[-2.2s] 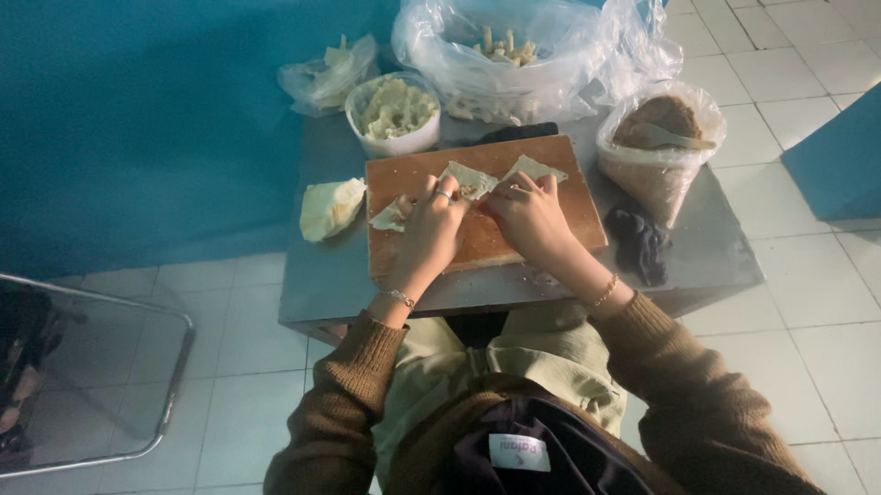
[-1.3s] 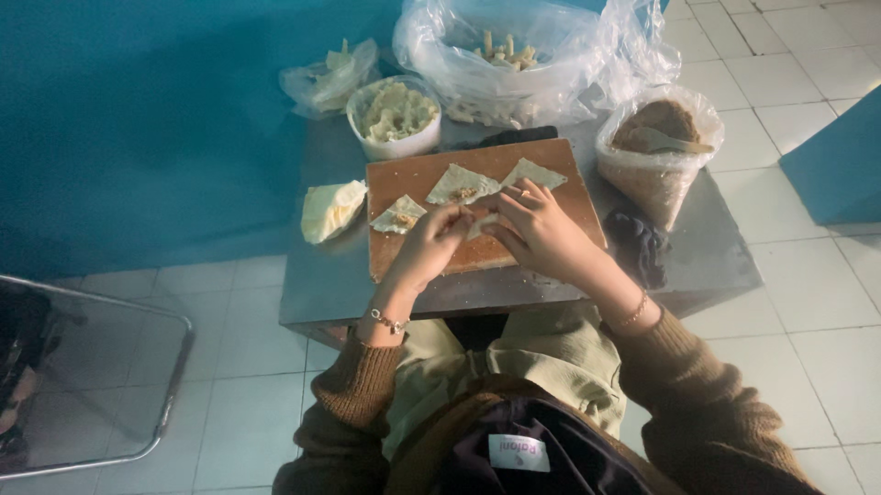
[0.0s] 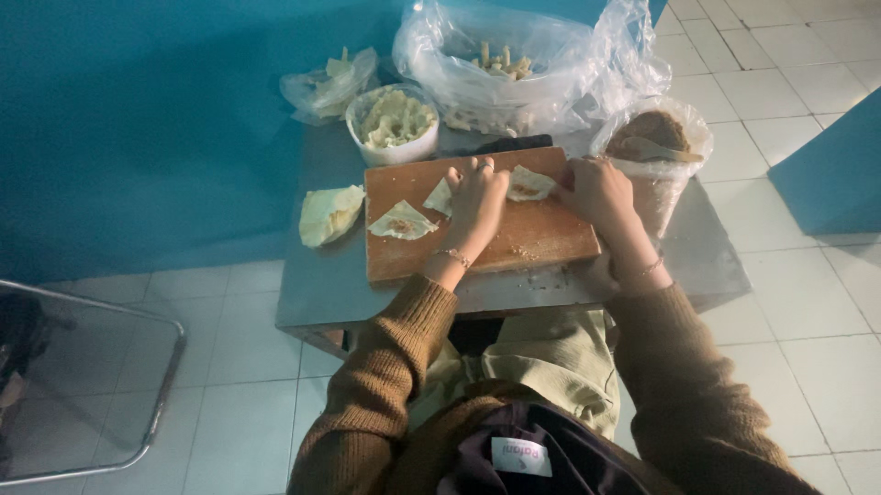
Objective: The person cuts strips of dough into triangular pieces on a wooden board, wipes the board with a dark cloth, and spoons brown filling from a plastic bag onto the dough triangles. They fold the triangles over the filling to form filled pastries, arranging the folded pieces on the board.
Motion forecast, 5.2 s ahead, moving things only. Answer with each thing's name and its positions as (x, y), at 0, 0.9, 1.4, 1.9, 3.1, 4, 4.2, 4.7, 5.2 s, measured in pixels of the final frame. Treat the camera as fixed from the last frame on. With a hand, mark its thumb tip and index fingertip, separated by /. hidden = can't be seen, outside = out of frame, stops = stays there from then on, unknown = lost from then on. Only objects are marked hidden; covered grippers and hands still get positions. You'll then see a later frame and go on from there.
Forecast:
filled dough triangle: (530, 184) (529, 182) (530, 188) (519, 182) (514, 173) (515, 159) (510, 154) (502, 156) hidden
left hand: (498, 180)/(502, 183) (527, 182)/(535, 160) (519, 183)/(539, 161) (531, 169)/(528, 171) (506, 171)/(508, 168) (504, 160)/(506, 166) (505, 152)/(503, 159) (443, 165)/(440, 151) (434, 223)/(421, 223)
right hand: (546, 188)/(562, 180) (542, 186)/(539, 134) (535, 202)/(531, 130) (524, 179)/(513, 171) (517, 183)/(511, 172) (515, 172)/(502, 160) (511, 170)/(499, 149) (496, 154)/(496, 149) (487, 149)/(502, 117)

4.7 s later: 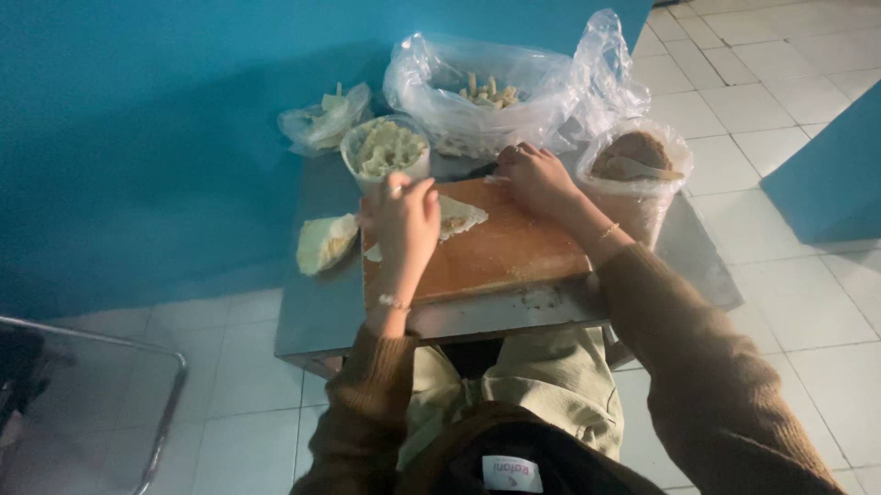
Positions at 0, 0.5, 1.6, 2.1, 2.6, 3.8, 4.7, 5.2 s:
filled dough triangle: (460, 216) (460, 216) (446, 206) stops
left hand: (437, 189)/(433, 176) (431, 246)/(418, 246) (426, 270)/(433, 233) (445, 265)/(448, 258) (444, 278)/(453, 243) (447, 256)/(441, 255) (455, 261)/(444, 249) (447, 251)/(447, 245)
right hand: (488, 177)/(488, 172) (479, 173)/(492, 142) (479, 245)/(484, 214) (477, 251)/(483, 219) (473, 265)/(460, 220) (472, 258)/(465, 249) (470, 255)/(468, 249) (464, 245)/(459, 240)

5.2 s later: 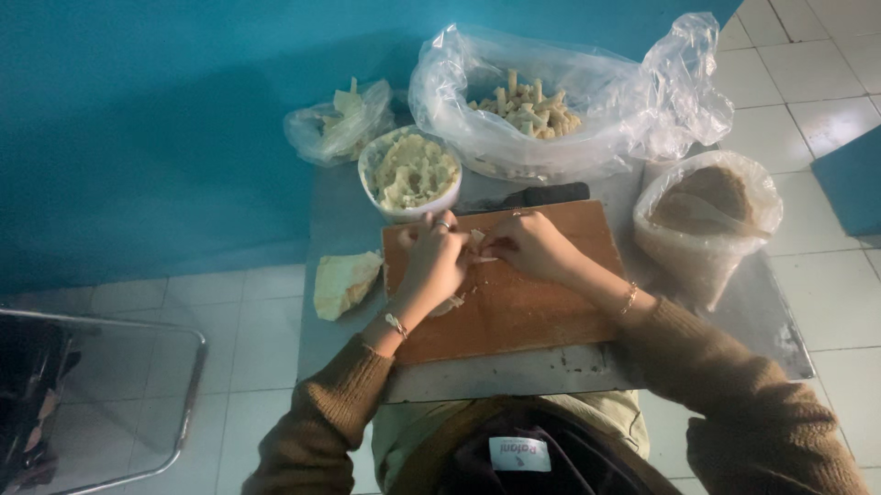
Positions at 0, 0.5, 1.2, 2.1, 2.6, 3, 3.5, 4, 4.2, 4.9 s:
filled dough triangle: (478, 247) (480, 245) (476, 241) (469, 225) hidden hidden hidden hidden hidden hidden
filled dough triangle: (445, 305) (445, 305) (445, 305) (445, 305) (445, 305) (426, 294) (423, 292) (422, 288) (421, 285) (420, 293)
left hand: (471, 258)/(471, 252) (474, 255)/(473, 250) (460, 257)/(465, 245) (418, 250)/(420, 237) (396, 299)/(381, 288) (397, 298)/(391, 296) (404, 294)/(400, 295) (418, 292)/(416, 272) (423, 296)/(423, 269) (421, 304)/(423, 274)
right hand: (489, 254)/(484, 248) (505, 268)/(493, 258) (501, 257)/(487, 244) (481, 231)/(468, 215) (531, 116)/(549, 79) (465, 308)/(471, 288) (465, 298)/(457, 287) (446, 302)/(442, 278) (440, 304)/(442, 266) (441, 307)/(417, 275)

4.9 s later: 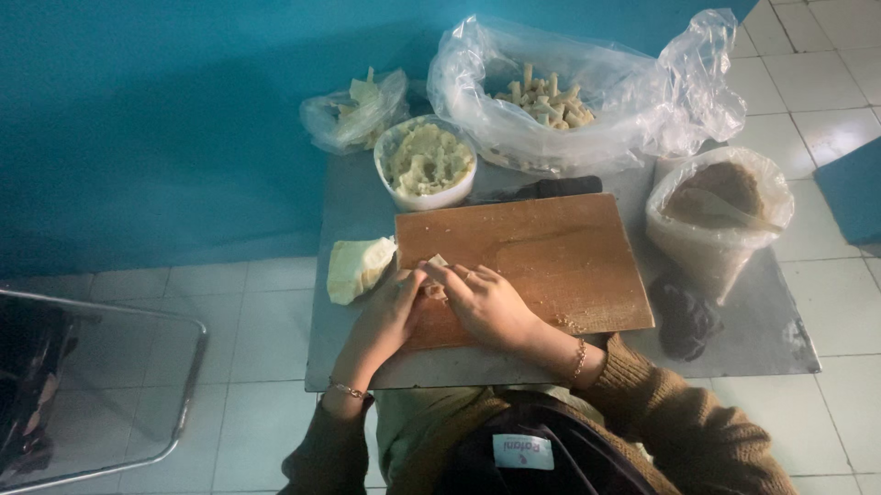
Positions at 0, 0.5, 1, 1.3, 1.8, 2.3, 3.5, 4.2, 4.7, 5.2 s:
filled dough triangle: (434, 278) (434, 278) (434, 273) (433, 272) (434, 268) (434, 267) (434, 258) (436, 242) hidden hidden
left hand: (427, 296)/(431, 266) (422, 298)/(429, 283) (426, 292)/(428, 283) (427, 289)/(425, 278) (428, 284)/(427, 278) (425, 280)/(426, 277) (421, 269)/(429, 248) (395, 277)/(405, 242) (414, 305)/(412, 283) (361, 314)/(365, 303)
right hand: (449, 298)/(426, 266) (449, 306)/(436, 250) (451, 298)/(443, 278) (449, 282)/(442, 277) (445, 294)/(441, 281) (440, 279)/(440, 270) (453, 274)/(440, 258) (444, 249)/(439, 242) (582, 156)/(597, 99) (673, 339)/(681, 293)

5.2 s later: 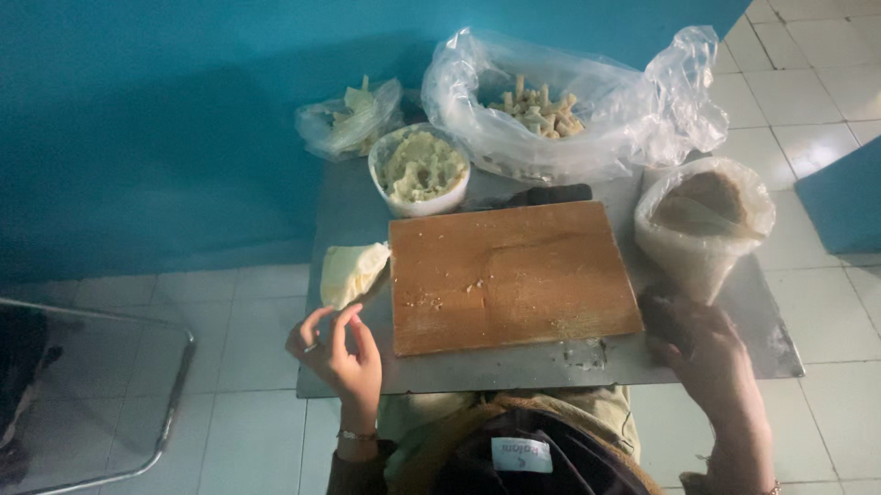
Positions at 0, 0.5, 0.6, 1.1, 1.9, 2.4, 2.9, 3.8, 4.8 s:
dark cloth: (668, 316) (533, 258) (432, 271) (474, 289) (470, 251) (532, 281) (395, 244) (481, 256) (479, 310)
left hand: (353, 321)/(357, 309) (359, 318)/(364, 307) (357, 319)/(362, 309) (356, 321)/(361, 311) (358, 319)/(362, 309) (392, 323)/(397, 311) stops
right hand: (663, 345)/(669, 300) (562, 265)/(529, 259) (464, 280)/(436, 274) (510, 302)/(491, 303) (489, 266)/(462, 259) (569, 295)/(544, 297) (419, 256)/(413, 257) (494, 258)/(484, 263) (502, 350)/(483, 339)

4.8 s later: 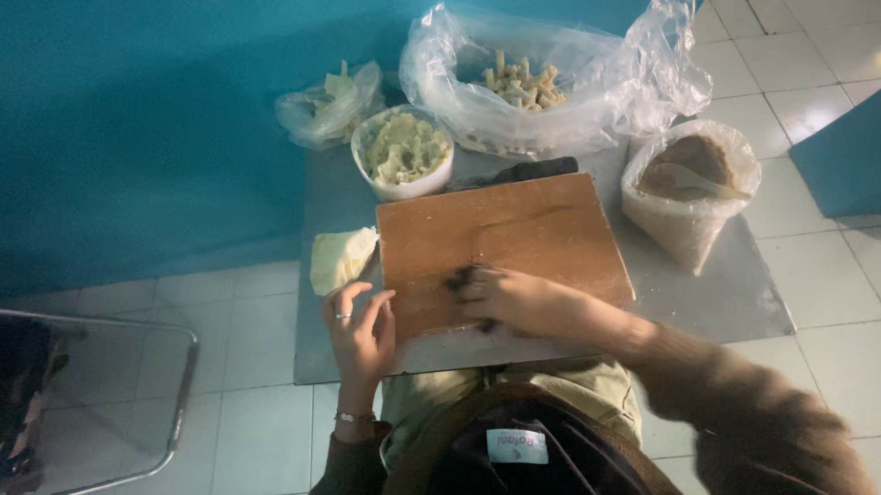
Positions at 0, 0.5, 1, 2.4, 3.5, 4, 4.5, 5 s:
dark cloth: (474, 292) (530, 311) (540, 327) (667, 285) stops
thin dough sheets: hidden hidden hidden hidden (314, 248) (449, 253) (452, 264) (434, 281)
single thin dough sheet: hidden hidden hidden hidden hidden hidden (489, 280) (551, 253)
left hand: (386, 304)/(390, 294) (424, 336)/(424, 290) (402, 317)/(396, 285) (426, 313)/(429, 281) (302, 248)/(308, 245) (460, 274)/(471, 273) (449, 278)/(464, 272) (403, 284)/(412, 280)
right hand: (499, 329)/(480, 320) (548, 348)/(525, 334) (578, 357)/(540, 340) (713, 296)/(684, 265) (536, 331)/(520, 278) (480, 271)/(482, 256) (516, 273)/(510, 270) (585, 252)/(581, 253)

